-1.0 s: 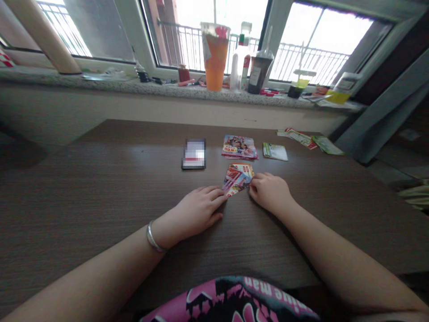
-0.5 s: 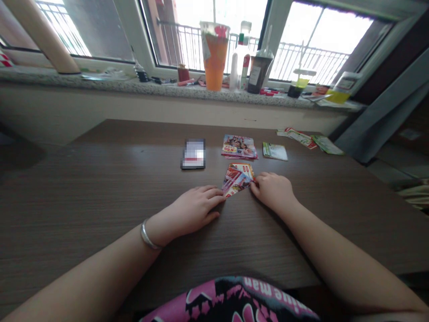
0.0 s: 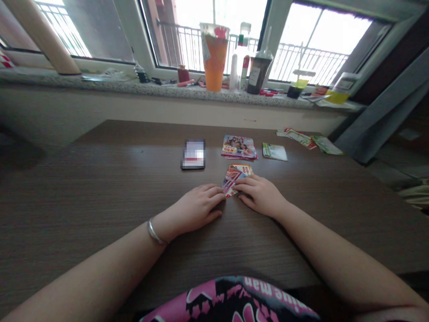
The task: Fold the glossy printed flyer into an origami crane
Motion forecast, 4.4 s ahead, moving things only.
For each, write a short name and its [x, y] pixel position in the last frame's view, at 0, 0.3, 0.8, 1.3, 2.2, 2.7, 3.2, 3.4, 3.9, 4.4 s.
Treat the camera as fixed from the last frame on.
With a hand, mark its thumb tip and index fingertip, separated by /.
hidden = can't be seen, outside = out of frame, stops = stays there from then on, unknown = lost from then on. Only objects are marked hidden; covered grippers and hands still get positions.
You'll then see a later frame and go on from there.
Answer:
left hand: [221, 212]/[228, 199] [224, 210]/[231, 197] [221, 209]/[228, 201] [210, 208]/[224, 205] [217, 214]/[231, 200] [222, 220]/[233, 208] stops
right hand: [240, 196]/[233, 190] [235, 198]/[229, 196] [236, 197]/[231, 196] [237, 198]/[232, 197] [237, 199]/[234, 199] [233, 202]/[237, 193] [237, 195]/[243, 186] [239, 191]/[246, 184] [247, 182]/[252, 179] [252, 177]/[256, 177]

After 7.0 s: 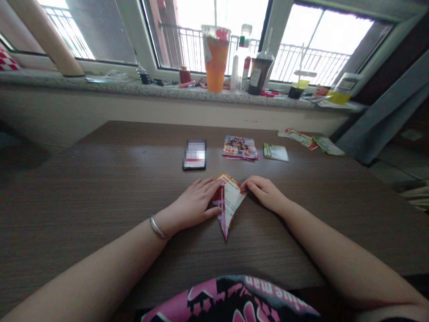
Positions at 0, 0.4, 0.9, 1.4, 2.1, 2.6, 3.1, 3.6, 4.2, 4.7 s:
glossy printed flyer: [229, 202] [231, 203] [233, 203] [229, 200] [230, 196] [229, 193] [225, 190] [225, 190] [223, 187] [221, 184]
left hand: [221, 209]/[223, 183] [221, 210]/[225, 183] [223, 204]/[224, 180] [210, 183]/[213, 181] [217, 203]/[227, 204] [221, 209]/[233, 206] [223, 212]/[238, 211] [224, 212]/[239, 210] [218, 219]/[241, 208] [223, 217]/[238, 203]
right hand: [247, 183]/[241, 191] [243, 201]/[236, 192] [243, 215]/[237, 178] [244, 210]/[237, 178] [244, 199]/[238, 179] [250, 196]/[239, 191] [244, 192]/[242, 191] [243, 187]/[244, 185] [246, 184]/[248, 184] [247, 186]/[248, 188]

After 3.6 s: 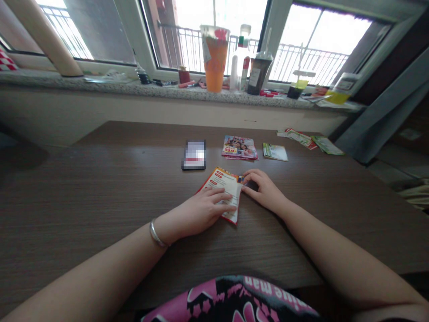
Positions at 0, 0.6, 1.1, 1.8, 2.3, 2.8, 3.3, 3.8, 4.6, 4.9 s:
glossy printed flyer: [224, 191] [222, 188] [220, 185] [225, 184] [225, 185] [222, 185] [224, 186] [225, 191] [225, 200] [224, 193]
left hand: [223, 213]/[238, 211] [217, 220]/[240, 208] [222, 218]/[237, 203] [223, 220]/[236, 202] unknown
right hand: [242, 188]/[243, 185] [245, 185]/[246, 185] [245, 187]/[247, 189] [241, 188]/[245, 185] [242, 184]/[244, 180] [242, 186]/[247, 179] [244, 186]/[247, 182] [241, 186]/[247, 180] [238, 194]/[245, 186] [241, 194]/[241, 196]

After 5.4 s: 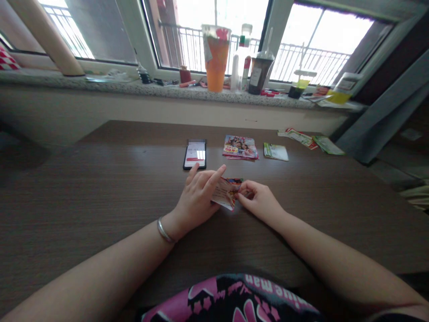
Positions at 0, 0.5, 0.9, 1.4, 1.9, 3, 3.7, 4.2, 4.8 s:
glossy printed flyer: [227, 192] [225, 191] [223, 188] [224, 187] [224, 188] [229, 181] stops
left hand: [222, 199]/[225, 167] [222, 197]/[224, 167] [222, 192]/[223, 173] [223, 191]/[227, 186] [228, 198]/[229, 185] [222, 187]/[220, 184] [223, 189]/[222, 185] stops
right hand: [237, 196]/[239, 197] [238, 194]/[238, 194] [237, 198]/[234, 190] [238, 192]/[234, 190] [240, 190]/[235, 190] [245, 193]/[235, 191] [246, 194]/[236, 192] [246, 194]/[236, 192] [245, 191]/[237, 187]

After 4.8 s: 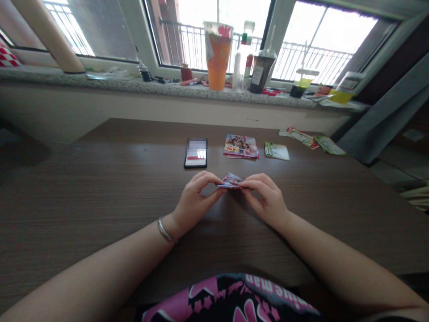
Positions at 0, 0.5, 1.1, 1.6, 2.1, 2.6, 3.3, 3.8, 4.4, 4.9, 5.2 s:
left hand: [225, 189]/[223, 186] [227, 192]/[229, 190] [228, 192]/[228, 191] [222, 188]/[225, 186] [221, 189]/[225, 187] [228, 195]/[230, 194] [226, 197]/[227, 200] [228, 197]/[228, 201] stops
right hand: [246, 190]/[238, 186] [243, 191]/[237, 192] [240, 192]/[238, 190] [243, 190]/[241, 190] [245, 188]/[245, 188] [240, 194]/[237, 196] [237, 198]/[235, 199] [237, 198]/[235, 200] [240, 192]/[237, 195] stops

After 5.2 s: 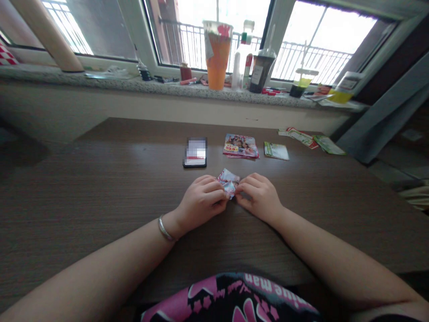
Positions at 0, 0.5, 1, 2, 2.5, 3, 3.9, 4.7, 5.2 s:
left hand: [225, 198]/[225, 202] [227, 197]/[226, 200] [215, 185]/[217, 184] [213, 184]/[217, 182] [218, 189]/[224, 189] [217, 191]/[219, 187] [223, 201]/[226, 203] [223, 203]/[229, 203] [223, 211]/[233, 206]
right hand: [237, 193]/[236, 195] [239, 191]/[238, 194] [244, 188]/[246, 191] [245, 184]/[242, 178] [238, 196]/[236, 197] [239, 196]/[236, 197] [242, 193]/[239, 194] [239, 187]/[238, 186] [243, 182]/[241, 180]

